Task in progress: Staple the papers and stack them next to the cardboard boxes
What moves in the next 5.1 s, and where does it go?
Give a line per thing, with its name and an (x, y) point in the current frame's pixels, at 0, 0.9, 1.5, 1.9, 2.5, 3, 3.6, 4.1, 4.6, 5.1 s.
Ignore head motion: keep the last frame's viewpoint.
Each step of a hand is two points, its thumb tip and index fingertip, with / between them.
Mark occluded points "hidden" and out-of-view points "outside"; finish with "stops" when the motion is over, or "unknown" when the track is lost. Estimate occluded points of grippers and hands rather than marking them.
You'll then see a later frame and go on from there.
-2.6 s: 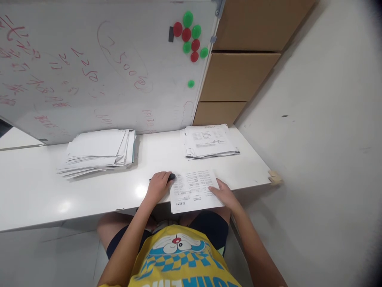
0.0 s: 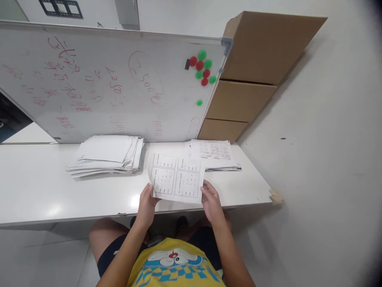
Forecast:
papers printed with four tables: (177, 179) (194, 193) (201, 202) (203, 202) (205, 204) (202, 201) (200, 198) (216, 154) stops
faintly printed white papers: hidden hidden hidden hidden hidden hidden hidden (114, 146) (124, 151) (177, 182)
left hand: (152, 184)/(159, 180) (173, 194)/(174, 189) (181, 202)/(185, 193) (171, 193)/(176, 183) (171, 188)/(174, 181) (173, 189)/(176, 181) (171, 188)/(174, 182) (136, 161)/(135, 152) (115, 160)/(115, 159) (154, 187)/(151, 181)
right hand: (201, 186)/(199, 180) (213, 193)/(210, 190) (221, 206)/(217, 194) (217, 203)/(216, 195) (221, 205)/(219, 198) (215, 201)/(214, 193) (216, 197)/(213, 188) (229, 154)/(233, 145) (201, 179)/(207, 169) (197, 186)/(194, 180)

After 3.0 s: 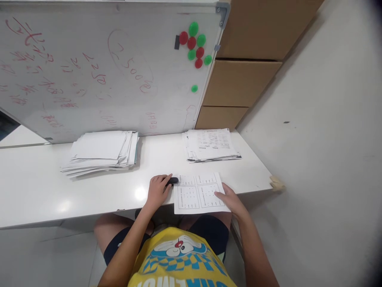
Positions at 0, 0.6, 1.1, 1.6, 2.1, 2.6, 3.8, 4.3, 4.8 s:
black stapler: (171, 181) (172, 180) (164, 186) (164, 186) (164, 186) (164, 186) (172, 181) (172, 182) (163, 186)
papers printed with four tables: (200, 194) (198, 191) (214, 144) (212, 144) (212, 144) (212, 144) (212, 144) (212, 144) hidden
faintly printed white papers: hidden hidden (105, 144) (116, 148) (172, 177) (213, 188) (197, 191) (194, 191) (218, 147)
left hand: (170, 184)/(172, 175) (168, 183)/(171, 176) (130, 158)/(128, 149) (106, 159)/(107, 158) (148, 184)/(146, 178) (190, 191)/(188, 190) (171, 184)/(172, 177) (171, 184)/(173, 178) (126, 162)/(126, 154)
right hand: (213, 192)/(212, 185) (214, 188)/(211, 180) (227, 143)/(231, 134) (198, 172)/(204, 161) (193, 181)/(191, 173) (229, 180)/(231, 178) (215, 192)/(212, 184) (214, 189)/(209, 183) (237, 148)/(235, 144)

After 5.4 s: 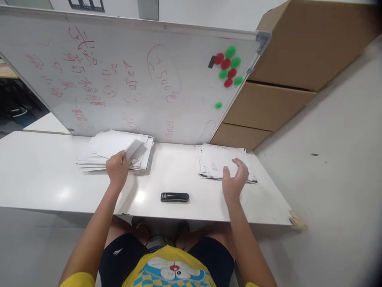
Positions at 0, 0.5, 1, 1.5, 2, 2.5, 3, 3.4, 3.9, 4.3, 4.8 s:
white papers with lined form: (128, 149) (126, 148) (131, 148) (178, 216) (197, 218) (209, 201) (206, 201) (206, 200) (209, 203) (215, 204) (214, 207)
right hand: (227, 167)/(232, 159) (217, 199)/(215, 193) (227, 213)/(224, 207) (208, 215)/(197, 203) (224, 215)/(220, 201) (232, 206)/(232, 195) (232, 204)/(231, 204) (236, 205)/(233, 208) (229, 204)/(224, 201) (235, 204)/(239, 203) (236, 205)/(237, 203)

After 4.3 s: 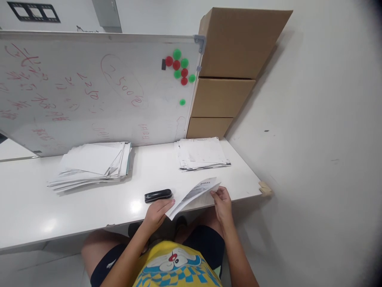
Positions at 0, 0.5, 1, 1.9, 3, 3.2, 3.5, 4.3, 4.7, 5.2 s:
black stapler: (158, 195) (158, 195) (158, 195) (158, 195) (161, 195) (161, 196) (162, 195) (158, 185) (150, 194) (150, 194)
white papers with lined form: (193, 195) (193, 198) (189, 197) (191, 209) (198, 213) (195, 213) (195, 215) (207, 154) (210, 153) (207, 174)
white sheets with faint form: hidden hidden hidden hidden hidden hidden hidden hidden (95, 160) (136, 180)
left hand: (166, 212)/(174, 202) (160, 208)/(170, 202) (160, 208)/(168, 201) (166, 202)/(166, 206) (164, 198)/(165, 190) (163, 198)/(166, 189) (159, 200)/(168, 191) (156, 202)/(163, 188) (110, 169)/(102, 161) (126, 189)/(127, 189)
right hand: (211, 191)/(214, 189) (212, 192)/(214, 190) (207, 195)/(209, 191) (214, 201)/(213, 195) (215, 207)/(215, 199) (212, 206)/(211, 198) (211, 206)/(210, 199) (226, 154)/(225, 152) (233, 148)/(233, 144) (227, 174)/(225, 169)

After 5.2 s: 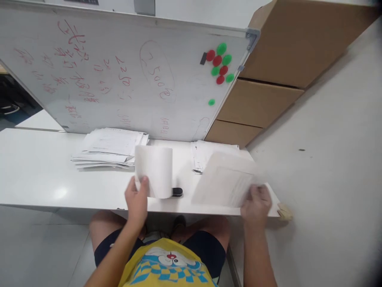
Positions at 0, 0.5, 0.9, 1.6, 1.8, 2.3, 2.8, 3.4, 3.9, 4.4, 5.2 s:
black stapler: (177, 192) (177, 192) (177, 192) (177, 192) (177, 192) (176, 192) (177, 190) (176, 190) (175, 190) (165, 194) (165, 194)
white sheets with faint form: (154, 171) (177, 205) (178, 212) (181, 213) (191, 206) (208, 207) (203, 206) (199, 205) (222, 168) (220, 157) (220, 157)
right hand: (251, 186)/(247, 180) (197, 198)/(196, 190) (201, 203)/(202, 191) (208, 213)/(203, 203) (211, 205)/(209, 199) (224, 205)/(222, 198) (217, 203)/(216, 197) (215, 202)/(212, 195) (238, 174)/(236, 170) (243, 171)/(252, 162) (242, 194)/(239, 191)

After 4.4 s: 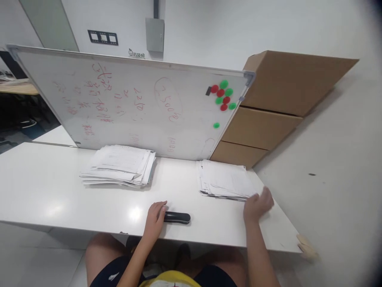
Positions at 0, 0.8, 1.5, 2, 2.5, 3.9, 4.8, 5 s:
black stapler: (176, 218) (176, 218) (176, 218) (176, 218) (176, 218) (176, 218) (187, 213) (187, 215)
papers printed with lines of text: (121, 160) (127, 157) (201, 223) (214, 219) (223, 223) (226, 225) (220, 244) (217, 242)
left hand: (164, 207)/(168, 202) (124, 167)/(127, 169) (186, 240)/(194, 216) (188, 203)/(187, 192) (197, 209)/(192, 215) (207, 222)/(213, 218) (187, 218)/(190, 210) (188, 219)/(190, 211)
right hand: (255, 195)/(263, 186) (256, 222)/(253, 217) (220, 229)/(215, 221) (236, 232)/(231, 226) (246, 230)/(242, 227) (240, 223)/(237, 215) (237, 244)/(234, 235) (233, 241)/(230, 232)

